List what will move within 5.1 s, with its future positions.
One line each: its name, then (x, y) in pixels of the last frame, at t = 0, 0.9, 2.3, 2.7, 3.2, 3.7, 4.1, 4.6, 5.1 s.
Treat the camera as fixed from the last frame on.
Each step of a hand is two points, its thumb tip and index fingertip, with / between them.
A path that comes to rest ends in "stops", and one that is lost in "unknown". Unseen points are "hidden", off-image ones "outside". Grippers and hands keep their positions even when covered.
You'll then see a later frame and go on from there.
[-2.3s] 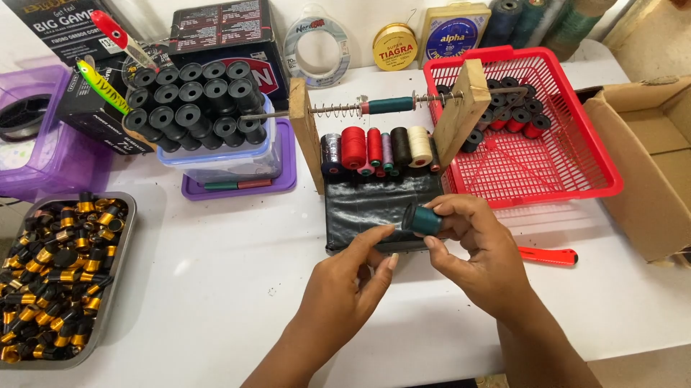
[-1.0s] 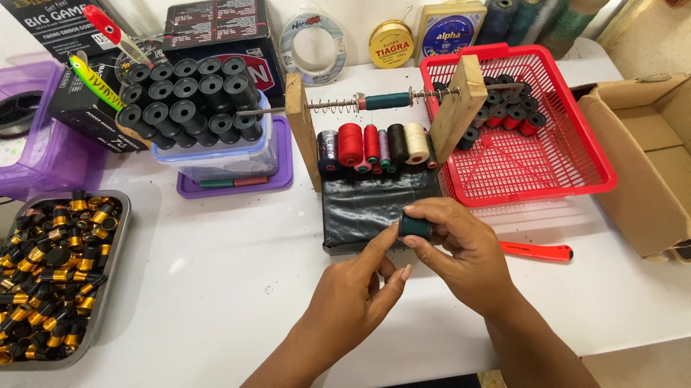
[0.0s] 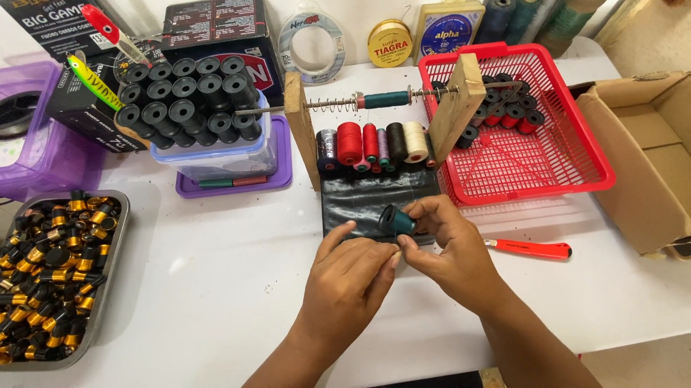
black spool wound with teal thread: (397, 221) (399, 229) (395, 245) (394, 227) (387, 239) (393, 261) (393, 270) (396, 287) (391, 301)
red utility knife: (527, 249) (527, 249) (527, 249) (527, 249) (527, 249) (527, 249) (527, 249) (527, 249) (506, 249)
left hand: (390, 256)/(393, 256) (363, 238)/(378, 249) (374, 236)/(382, 246) (353, 222)/(360, 202) (376, 252)/(373, 226) (383, 271)/(378, 244) (386, 280)/(382, 257) (388, 289)/(387, 275) (375, 302)/(384, 282)
right hand: (400, 243)/(408, 219) (407, 241)/(401, 221) (414, 250)/(410, 242) (411, 237)/(405, 229) (447, 218)/(431, 199) (377, 195)/(402, 218) (372, 173)/(406, 206) (384, 180)/(405, 198) (512, 272)/(524, 237)

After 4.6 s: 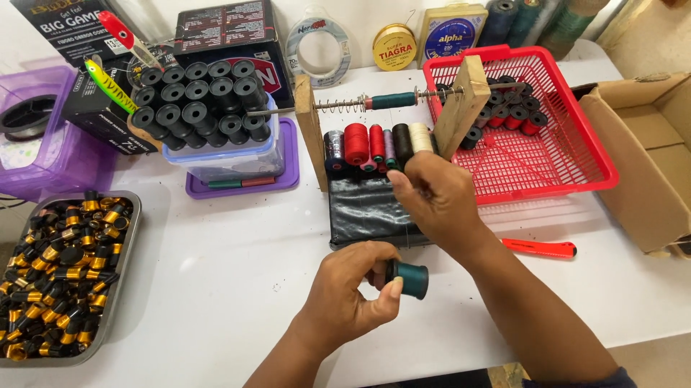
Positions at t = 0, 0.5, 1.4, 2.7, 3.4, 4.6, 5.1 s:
black spool wound with teal thread: (408, 278) (403, 297) (375, 303) (369, 285) (420, 298) (481, 130) (478, 131)
red utility knife: (536, 248) (513, 245) (442, 283) (418, 264) stops
left hand: (400, 280)/(398, 267) (388, 293)/(396, 273) (369, 313)/(357, 282) (365, 299)/(354, 279) (411, 319)/(405, 285) (400, 306)/(406, 303) (401, 306)/(407, 303)
right hand: (395, 174)/(415, 192) (520, 268)/(531, 234) (446, 298)/(432, 283) (435, 266)/(422, 256) (439, 317)/(425, 280) (489, 134)/(477, 118) (483, 139)/(469, 113)

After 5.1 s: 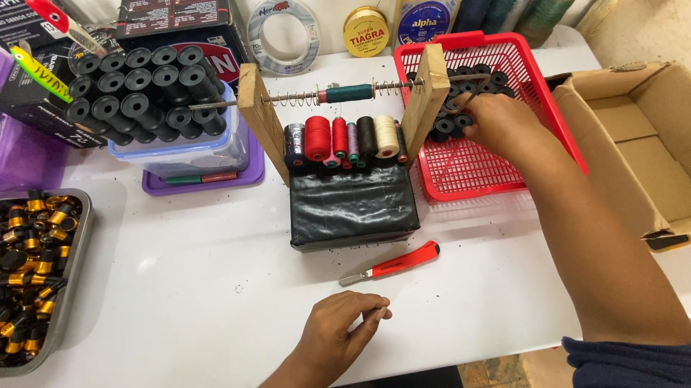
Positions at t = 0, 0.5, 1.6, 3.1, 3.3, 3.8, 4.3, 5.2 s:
left hand: (379, 309)/(385, 306) (381, 312)/(387, 307) (385, 313)/(389, 308) (350, 151)/(354, 121) (353, 152)/(356, 124) (354, 156)/(358, 130) (363, 162)/(369, 138) (361, 159)/(370, 137)
right hand: (468, 130)/(454, 102) (465, 149)/(459, 148) (497, 158)/(488, 155) (384, 115)/(369, 79) (378, 118)/(366, 62) (384, 111)/(364, 78) (393, 107)/(374, 83) (404, 118)/(375, 92)

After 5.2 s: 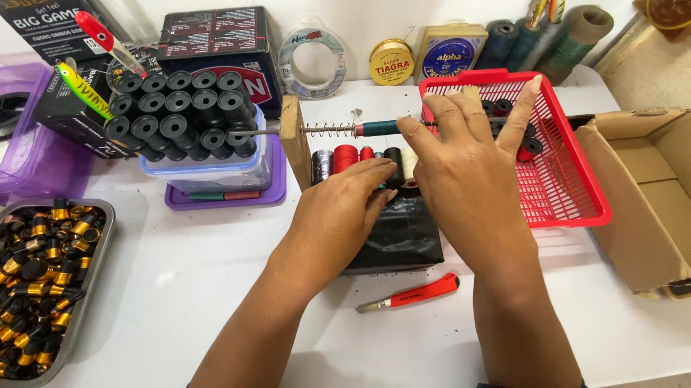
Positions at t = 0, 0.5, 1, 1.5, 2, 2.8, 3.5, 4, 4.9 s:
metal crank rod: (335, 129) (335, 129) (335, 129) (335, 129) (335, 129) (335, 129) (335, 129) (335, 129) (415, 127)
left hand: (387, 191)/(396, 170) (387, 193)/(394, 173) (396, 196)/(403, 174) (395, 197)/(402, 182) (399, 198)/(407, 175) (394, 194)/(398, 173) (378, 188)/(383, 167) (391, 187)/(400, 152) (348, 147)/(333, 109)
right hand: (432, 155)/(406, 129) (419, 145)/(396, 106) (426, 156)/(404, 129) (414, 144)/(396, 108) (431, 147)/(409, 132) (433, 146)/(409, 99) (430, 153)/(403, 120) (428, 150)/(403, 117) (493, 120)/(488, 144)

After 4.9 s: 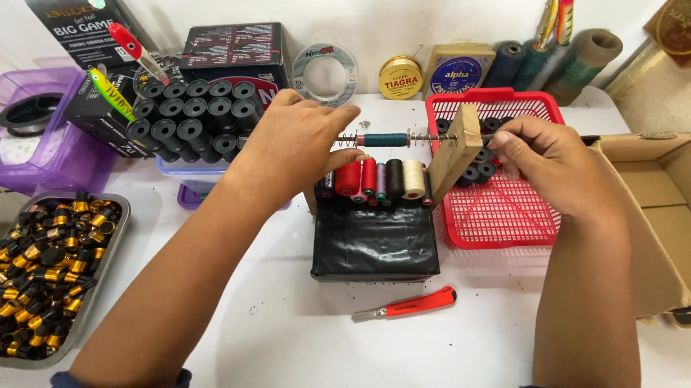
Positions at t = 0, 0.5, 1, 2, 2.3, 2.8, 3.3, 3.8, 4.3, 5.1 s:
metal crank rod: (423, 138) (421, 139) (432, 139) (504, 136) (512, 137) (510, 137) (508, 136) stops
metal coil spring: (344, 140) (341, 142) (342, 140) (338, 143) (337, 145) (336, 143) (326, 134) hidden hidden hidden
small metal washer: (356, 140) (352, 141) (354, 139) (349, 143) (348, 144) (346, 143) (338, 133) (365, 194) (383, 235) (383, 235)
left hand: (359, 155)/(347, 118) (357, 149)/(358, 130) (361, 153)/(357, 130) (348, 155)/(353, 135) (347, 155)/(354, 135) (347, 154)/(351, 136) (352, 137)/(349, 104) (396, 248)/(387, 227) (389, 251)/(368, 218) (402, 267)/(364, 203)
right hand: (499, 135)/(494, 158) (497, 140)/(490, 151) (536, 135)/(527, 141) (620, 123)/(616, 141) (636, 117)/(629, 138) (630, 120)/(625, 143) (628, 122)/(625, 144) (624, 120)/(617, 140) stops

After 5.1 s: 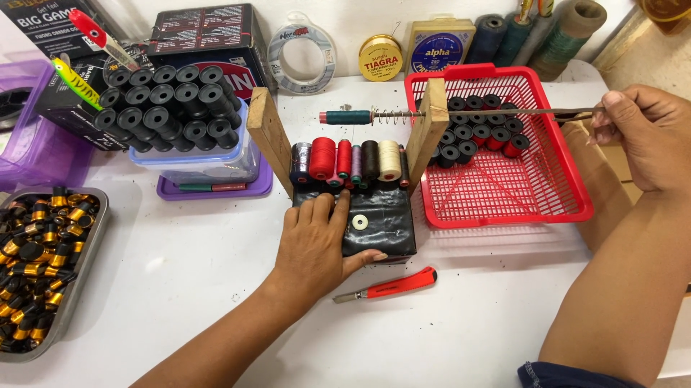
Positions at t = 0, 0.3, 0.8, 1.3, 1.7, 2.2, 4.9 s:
slim pink tube of teal thread: (347, 117) (347, 117) (347, 117) (347, 117) (347, 117) (358, 121) (325, 239)
left hand: (383, 255)/(344, 191) (390, 243)/(342, 188) (376, 243)/(337, 196) (343, 228)/(315, 189) (342, 158)/(326, 117) (349, 138)/(343, 112) (326, 252)/(332, 243)
right hand: (606, 93)/(600, 116) (605, 93)/(599, 116) (606, 92)/(600, 115) (607, 94)/(601, 116) (605, 94)/(600, 116) (607, 94)/(598, 114) (606, 218)/(602, 204)

